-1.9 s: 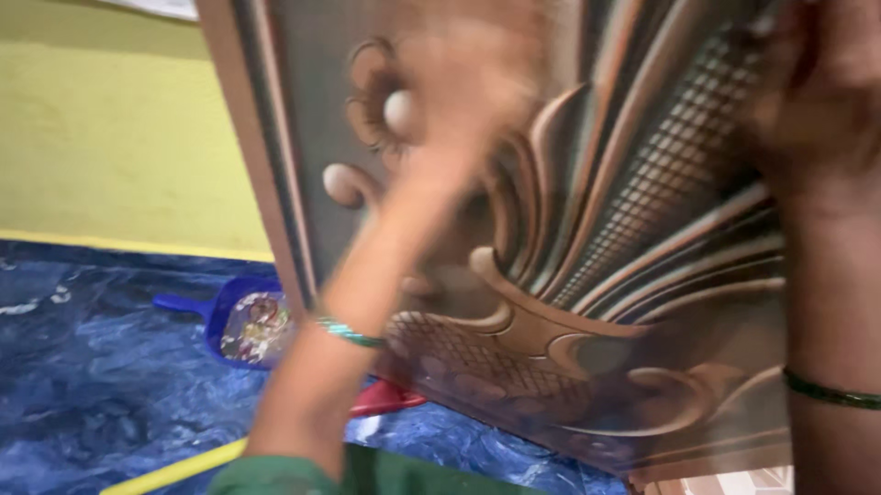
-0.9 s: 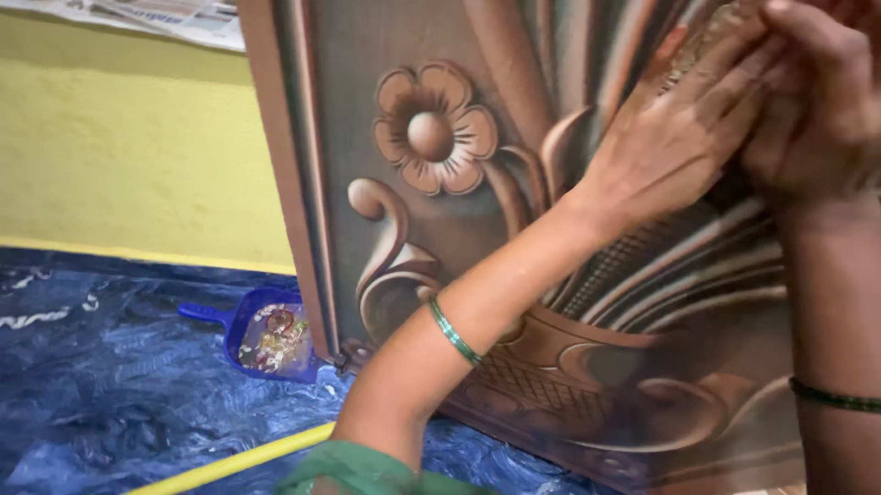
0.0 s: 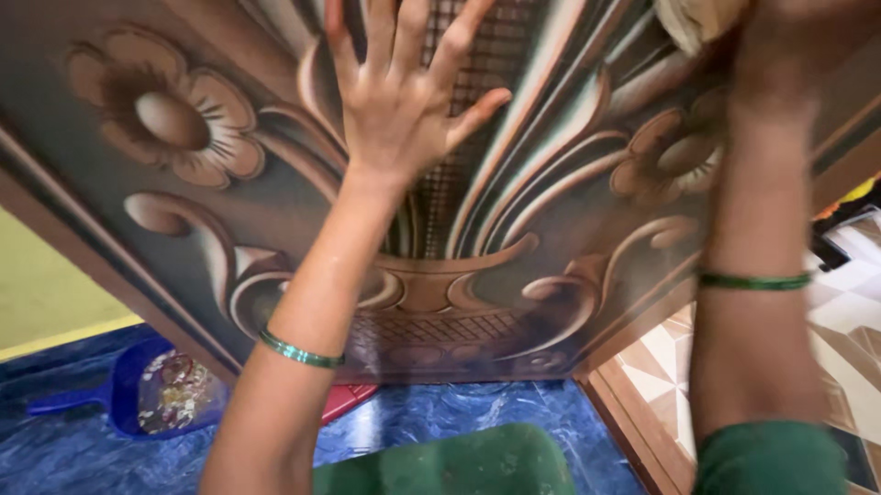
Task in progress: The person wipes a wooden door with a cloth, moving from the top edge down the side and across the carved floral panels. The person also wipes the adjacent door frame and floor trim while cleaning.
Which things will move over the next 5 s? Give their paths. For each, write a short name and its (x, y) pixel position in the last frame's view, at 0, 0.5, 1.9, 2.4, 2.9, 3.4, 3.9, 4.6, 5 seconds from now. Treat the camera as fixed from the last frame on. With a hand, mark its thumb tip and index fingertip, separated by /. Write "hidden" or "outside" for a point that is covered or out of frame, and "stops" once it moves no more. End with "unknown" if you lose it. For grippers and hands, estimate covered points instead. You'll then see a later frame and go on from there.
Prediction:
tan cleaning cloth: (629, 53) (768, 59) (726, 235) (723, 179) (609, 213) (539, 255) (513, 270) (470, 258) (307, 219)
brown floral wooden door: (440, 186) (440, 186) (440, 186) (440, 186) (440, 186) (440, 186) (440, 186) (440, 186) (370, 270)
left hand: (495, 90)/outside (505, 112)/(503, 33) (481, 192)/(465, 139) (483, 195)/(472, 143) (485, 287)/(486, 259) (467, 311)/(477, 283) (473, 318)/(475, 288) (284, 287)/(213, 250) (89, 277)/(25, 272)

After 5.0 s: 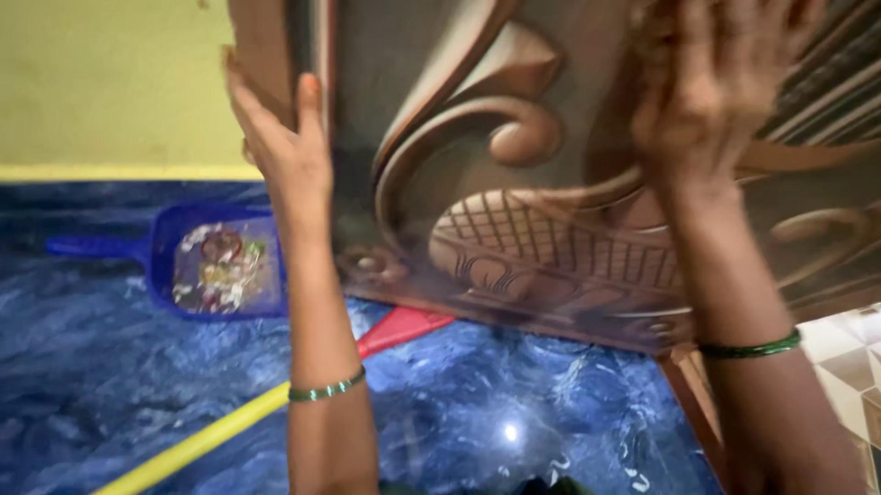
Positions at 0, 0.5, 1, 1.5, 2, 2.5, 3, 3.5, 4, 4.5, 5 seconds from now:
tan cleaning cloth: (674, 34) (845, 77) outside outside outside outside outside outside outside outside outside
brown floral wooden door: (592, 158) (599, 159) (645, 159) (687, 170) stops
left hand: (311, 72)/(224, 45) (234, 21)/(224, 3) outside (610, 156)/(645, 78) (669, 184)/(681, 124) (651, 193)/(692, 133) (645, 190)/(695, 130) (642, 196)/(703, 135) (639, 209)/(712, 141) (648, 218)/(717, 141) (646, 239)/(702, 172)

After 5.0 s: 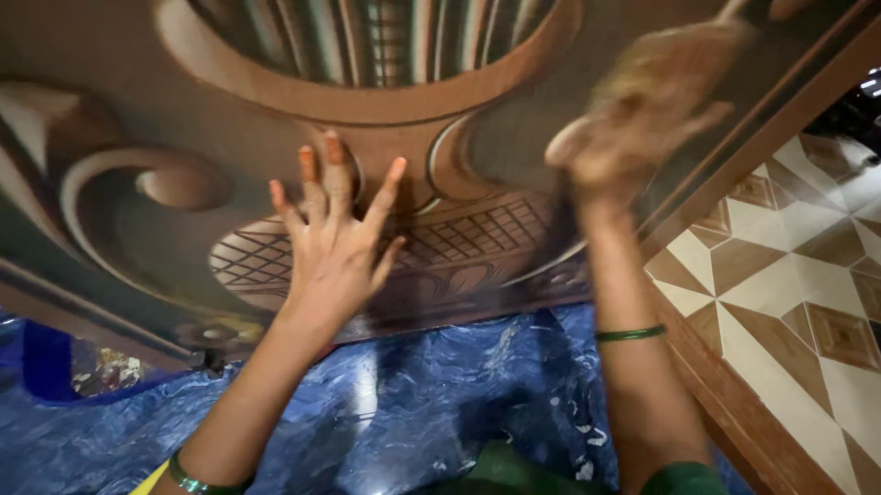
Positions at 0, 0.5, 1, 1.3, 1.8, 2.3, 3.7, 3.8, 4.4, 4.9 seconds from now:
tan cleaning cloth: (668, 76) (522, 89) (729, 99) (568, 94) (527, 129) (641, 170) (577, 262) (580, 254) (536, 245) (444, 286)
left hand: (400, 245)/(400, 168) (410, 236)/(412, 166) (401, 239)/(406, 171) (396, 238)/(408, 173) (389, 240)/(388, 169) (401, 238)/(399, 167) (467, 249)/(495, 221) (466, 252)/(496, 222) (451, 282)/(477, 243) (414, 339)/(429, 295)
right hand: (588, 127)/(639, 84) (494, 134)/(528, 77) (692, 116)/(733, 101) (540, 125)/(570, 83) (484, 163)/(515, 125) (632, 168)/(683, 153) (588, 254)/(610, 252) (582, 246)/(616, 243) (524, 256)/(560, 249) (434, 288)/(462, 287)

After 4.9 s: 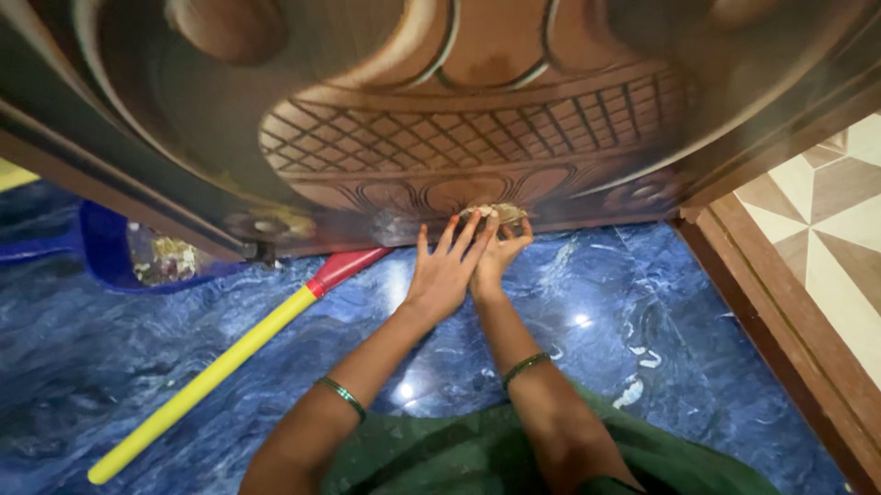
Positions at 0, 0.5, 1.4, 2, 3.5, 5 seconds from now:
tan cleaning cloth: (498, 216) (494, 229) (544, 210) (549, 88) hidden (332, 99)
brown floral wooden door: (475, 96) (475, 96) (472, 104) (449, 86) (319, 95) (321, 89)
left hand: (465, 268)/(488, 222) (405, 280)/(382, 239) (129, 205)/(124, 207) (53, 159)/(42, 158) (48, 172)/(39, 173) (46, 171)/outside
right hand: (489, 216)/(518, 219) (501, 222)/(521, 224) (565, 195)/(558, 196) (531, 111)/(542, 77) unknown

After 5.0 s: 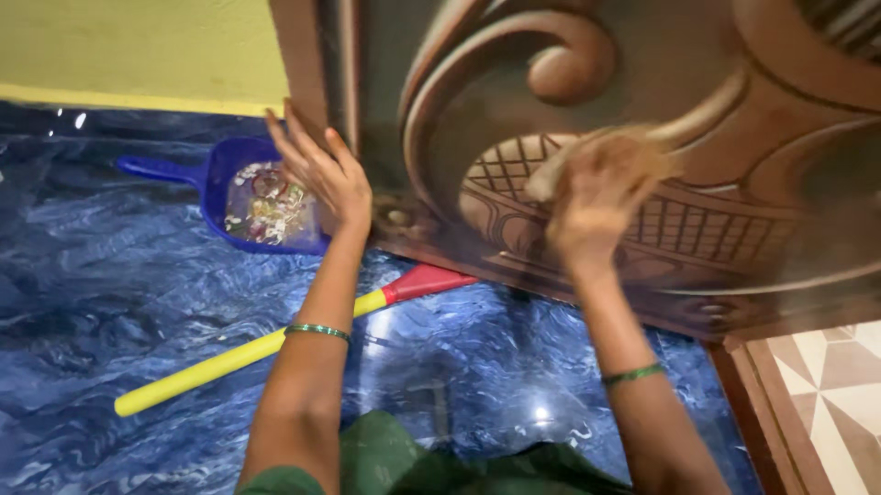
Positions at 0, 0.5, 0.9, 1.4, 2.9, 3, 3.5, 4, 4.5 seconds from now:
tan cleaning cloth: (606, 158) (652, 210) (656, 224) (653, 234) (740, 248) (754, 220) (747, 229) (747, 227) (712, 216)
brown floral wooden door: (626, 151) (696, 174) (696, 174) (696, 174) (696, 174) (696, 174) (683, 177) (671, 172) (671, 172)
broom with yellow and red handle: (384, 296) (384, 296) (384, 296) (368, 303) (356, 249) stops
left hand: (331, 128)/(293, 108) (590, 260)/(643, 236) (596, 267)/(637, 237) (413, 316)/(424, 288) (369, 205)/(316, 197) (346, 176)/(298, 163) (304, 147)/(309, 127) (321, 250)/(318, 263) (304, 209)/(298, 207)
right hand: (579, 176)/(608, 140) (638, 224)/(671, 193) (645, 238)/(679, 215) (638, 244)/(674, 226) (723, 258)/(787, 252) (724, 243)/(790, 236) (724, 242)/(792, 231) (721, 242)/(780, 233) (692, 237)/(758, 224)

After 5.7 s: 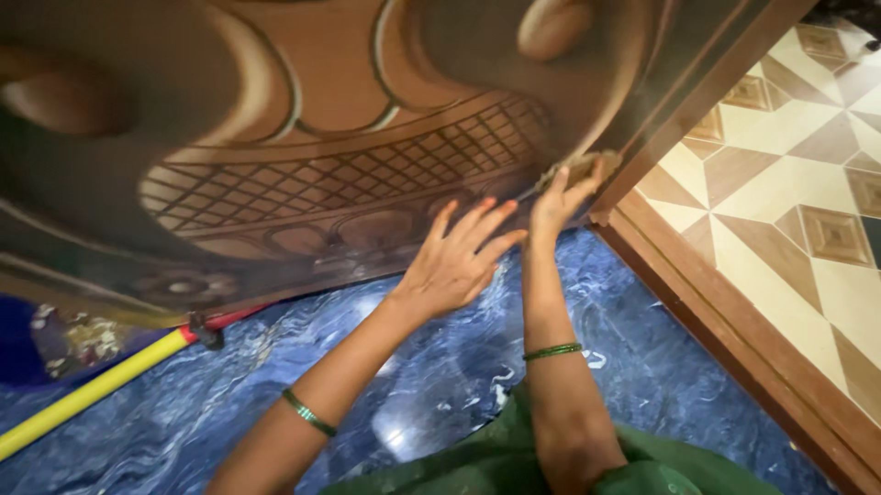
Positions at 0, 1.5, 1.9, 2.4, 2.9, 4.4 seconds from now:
tan cleaning cloth: (578, 169) (586, 187) (524, 189) (458, 190) (454, 166) (260, 100)
left hand: (493, 263)/(515, 224) (480, 223)/(504, 180) (409, 235)/(432, 188) (419, 237)/(444, 199) (407, 217)/(429, 177) (327, 155)/(272, 102)
right hand: (565, 156)/(608, 141) (590, 173)/(620, 168) (510, 181)/(553, 174) (414, 207)/(441, 179) (419, 191)/(431, 163) (406, 184)/(411, 162)

